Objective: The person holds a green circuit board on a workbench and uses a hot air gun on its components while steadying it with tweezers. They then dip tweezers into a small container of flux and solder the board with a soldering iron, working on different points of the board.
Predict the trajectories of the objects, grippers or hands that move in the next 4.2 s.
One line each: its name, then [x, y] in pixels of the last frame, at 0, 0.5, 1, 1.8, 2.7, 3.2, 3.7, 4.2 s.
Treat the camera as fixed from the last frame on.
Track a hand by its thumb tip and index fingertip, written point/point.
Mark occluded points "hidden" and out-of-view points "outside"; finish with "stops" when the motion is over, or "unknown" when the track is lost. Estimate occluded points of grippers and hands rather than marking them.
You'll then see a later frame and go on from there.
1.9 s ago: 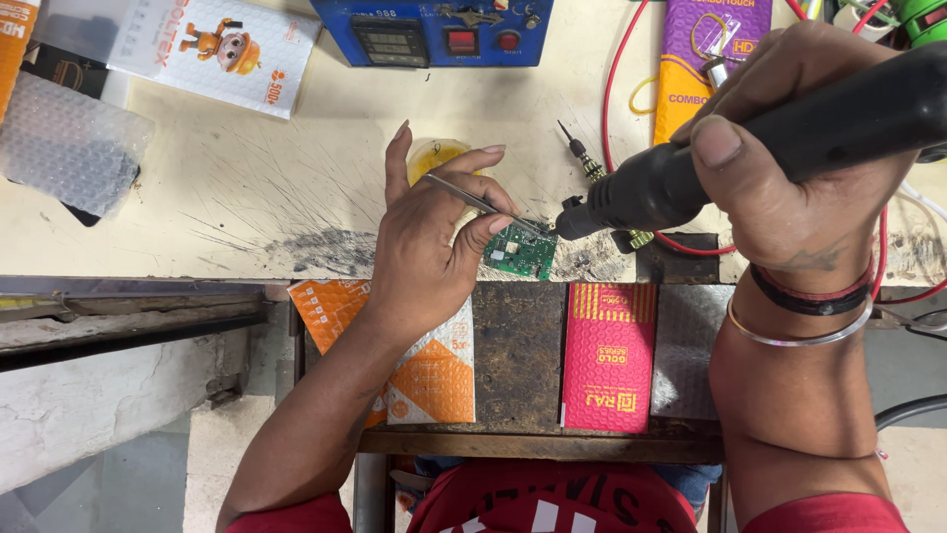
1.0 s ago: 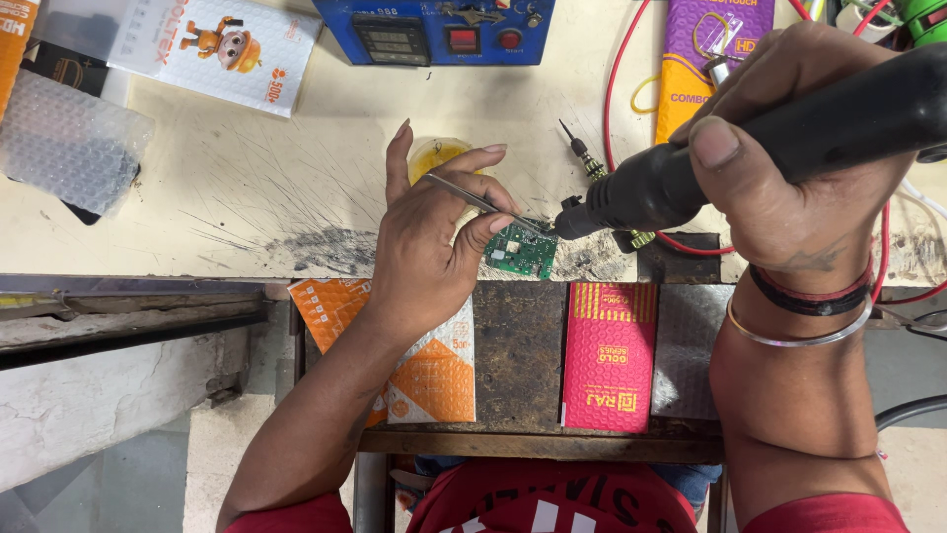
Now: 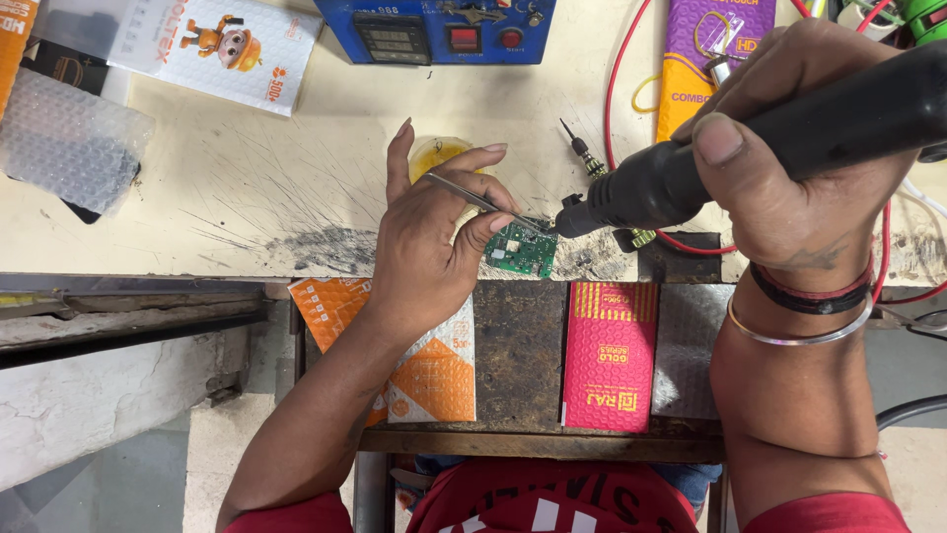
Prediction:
black hot air gun: [786, 141] [788, 140] [786, 143] [781, 149] [781, 151] [783, 151] [778, 161] [778, 161]
right hand: [704, 127]/[736, 143] [708, 126]/[738, 142] [703, 128]/[739, 142] [696, 136]/[734, 150] [700, 138]/[735, 150] [703, 137]/[734, 151] [699, 148]/[731, 160] [700, 147]/[732, 160]

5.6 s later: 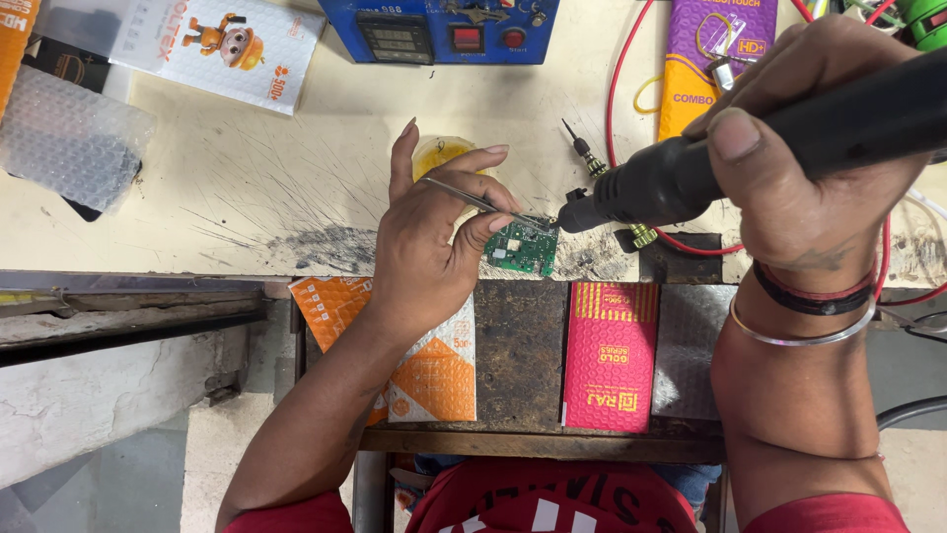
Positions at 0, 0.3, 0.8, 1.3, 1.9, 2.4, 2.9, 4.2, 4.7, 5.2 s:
black hot air gun: [792, 142] [799, 191] outside outside outside outside outside hidden hidden hidden
metal tweezers: [482, 203] [479, 228] [439, 247] [437, 248] [433, 245] [433, 246] [432, 244] [438, 233] [384, 226] [393, 227]
tiny black component: hidden [543, 248] hidden hidden hidden hidden hidden [517, 236] [470, 209] [461, 211]
left hand: [512, 208]/[503, 207] [510, 232]/[501, 230] [486, 255]/[477, 252] [473, 249]/[457, 249] [468, 245]/[454, 250] [469, 246]/[455, 250] [466, 245]/[455, 245] [467, 235]/[448, 225] [410, 219]/[404, 219] [421, 218]/[416, 223]
right hand: [720, 120]/[752, 133] [816, 165]/[817, 161] outside outside outside outside outside [680, 430]/[695, 416] [680, 427]/[695, 411] [678, 420]/[691, 408]

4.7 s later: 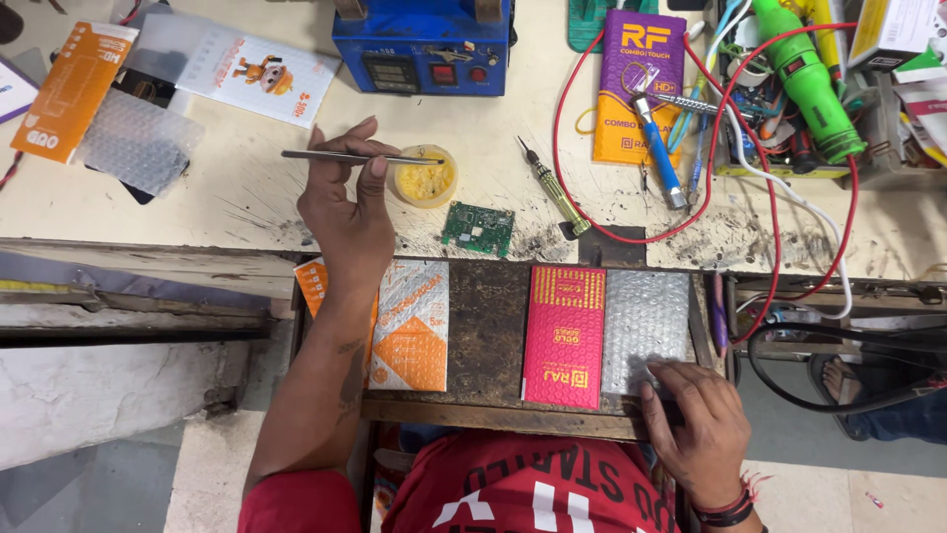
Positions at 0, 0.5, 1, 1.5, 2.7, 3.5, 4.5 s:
metal tweezers: [361, 157] [370, 161] [374, 159] [358, 165] hidden [421, 240] [451, 239]
left hand: [384, 153]/[379, 153] [395, 155]/[391, 161] [398, 157]/[388, 156] [382, 156]/[378, 159] [413, 323]/[432, 304] [443, 245]/[427, 227] [463, 238]/[462, 224]
right hand: [646, 386]/[658, 367] [645, 381]/[655, 365] [646, 380]/[655, 364] [647, 383]/[657, 368] [622, 316]/[624, 301] [604, 307]/[605, 295] [610, 309]/[610, 302]

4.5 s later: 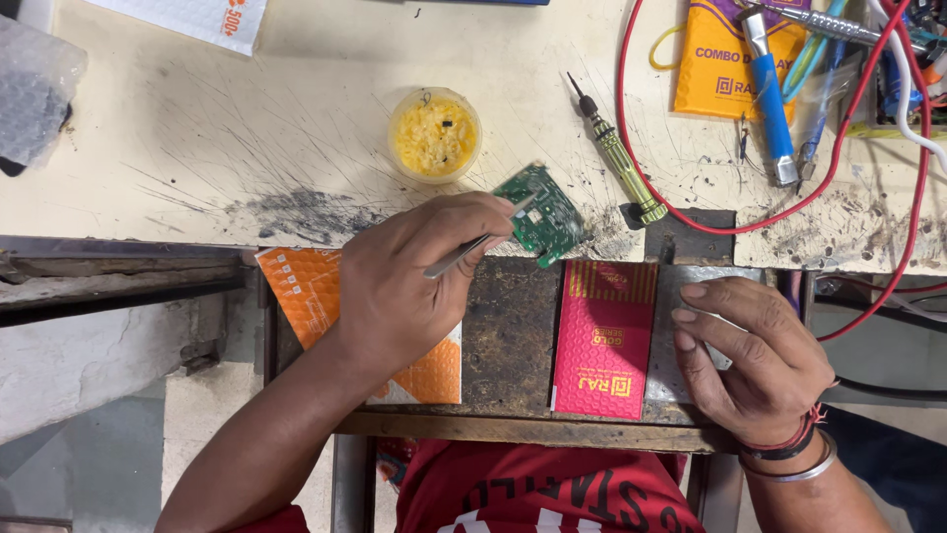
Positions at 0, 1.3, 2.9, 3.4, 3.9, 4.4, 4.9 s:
metal tweezers: [481, 240] [450, 227] [409, 227] [425, 223] [446, 215] [449, 225] [457, 244]
green circuit board: [540, 215] [538, 187] [533, 196] stops
green-handled soldering iron: hidden hidden hidden hidden hidden outside [792, 285]
left hand: [496, 235]/[499, 221] [488, 225]/[477, 216] [425, 216]/[415, 233] [456, 215]/[442, 216] [470, 218]/[469, 218] [480, 224]/[466, 219] [495, 228]/[484, 224]
right hand: [682, 320]/[689, 317] [707, 297]/[715, 290] unknown

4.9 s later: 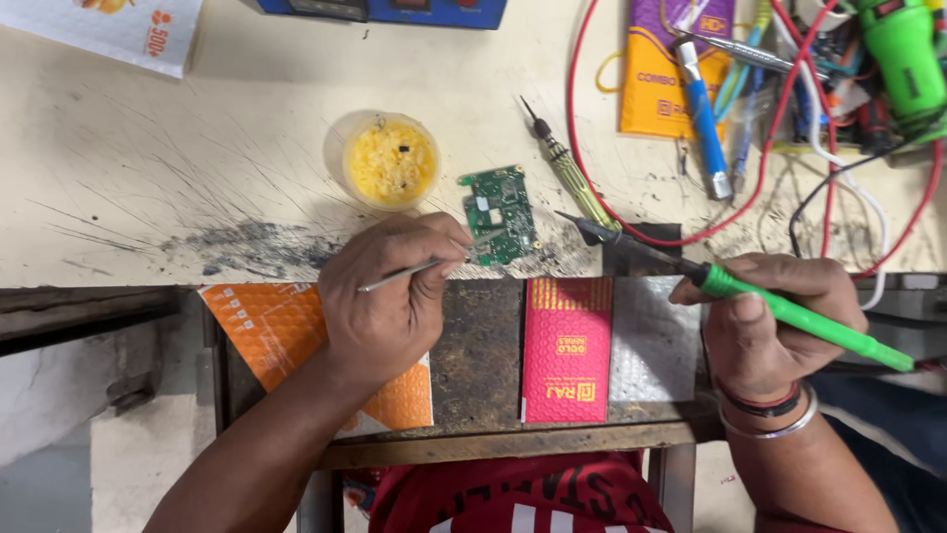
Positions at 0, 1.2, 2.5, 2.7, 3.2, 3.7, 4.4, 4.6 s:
metal tweezers: [425, 266] [429, 255] [425, 257] [423, 255] [425, 256] [405, 253] [326, 178] [321, 179]
green-handled soldering iron: [732, 289] [698, 242] [694, 235] [693, 235] [692, 236] [693, 236] [691, 227] [693, 227]
left hand: [462, 248]/[450, 245] [464, 246]/[451, 234] [461, 238]/[448, 233] [457, 238]/[447, 233] [459, 239]/[449, 232] [431, 244]/[425, 239] [351, 170]/[340, 168] [349, 170]/[339, 167]
right hand: [751, 295]/[750, 272] [722, 222]/[715, 220] [712, 214]/[709, 221] [710, 211]/[706, 223] [709, 210]/[703, 222] [720, 212]/[706, 223] [720, 203]/[709, 213] [722, 203]/[709, 213]

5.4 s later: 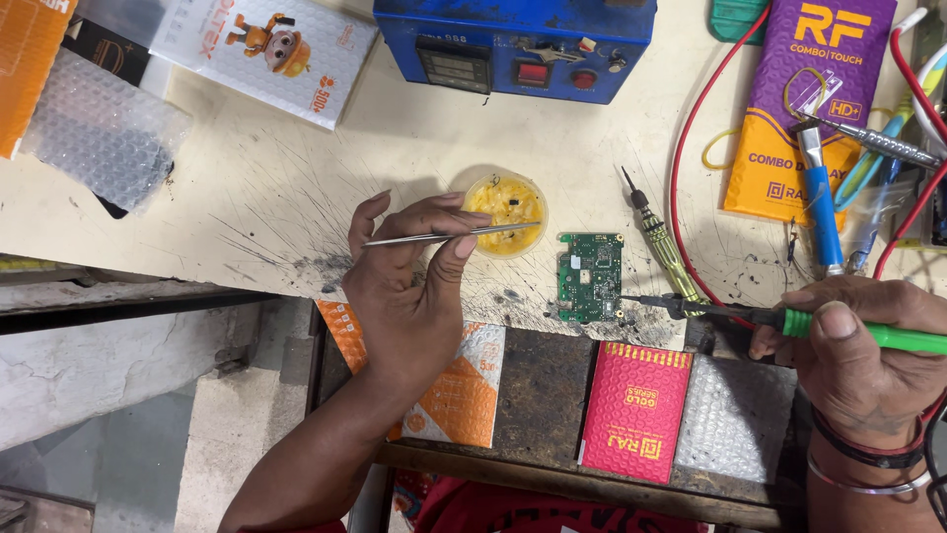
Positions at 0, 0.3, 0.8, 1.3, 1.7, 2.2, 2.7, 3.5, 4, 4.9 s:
metal tweezers: [451, 234] [436, 228] [502, 322] [538, 332] [539, 326] [537, 323] [532, 326] [531, 326] [526, 327] [522, 331]
green-handled soldering iron: [799, 323] [804, 321] [819, 328] [809, 339] [803, 340] [794, 343] stops
left hand: [475, 235]/[473, 230] [459, 227]/[450, 220] [528, 309]/[524, 313] [557, 321]/[555, 327] [564, 322]/[556, 322] [563, 320]/[555, 319] [558, 321]/[553, 319] [554, 322]/[549, 320] stops
right hand: [837, 305]/[825, 312] [845, 304]/[831, 314] [865, 309]/[847, 322] [848, 321]/[836, 329] [836, 324]/[829, 329] [816, 328]/[806, 329] [816, 328]/[802, 324] [811, 327]/[800, 327] stops

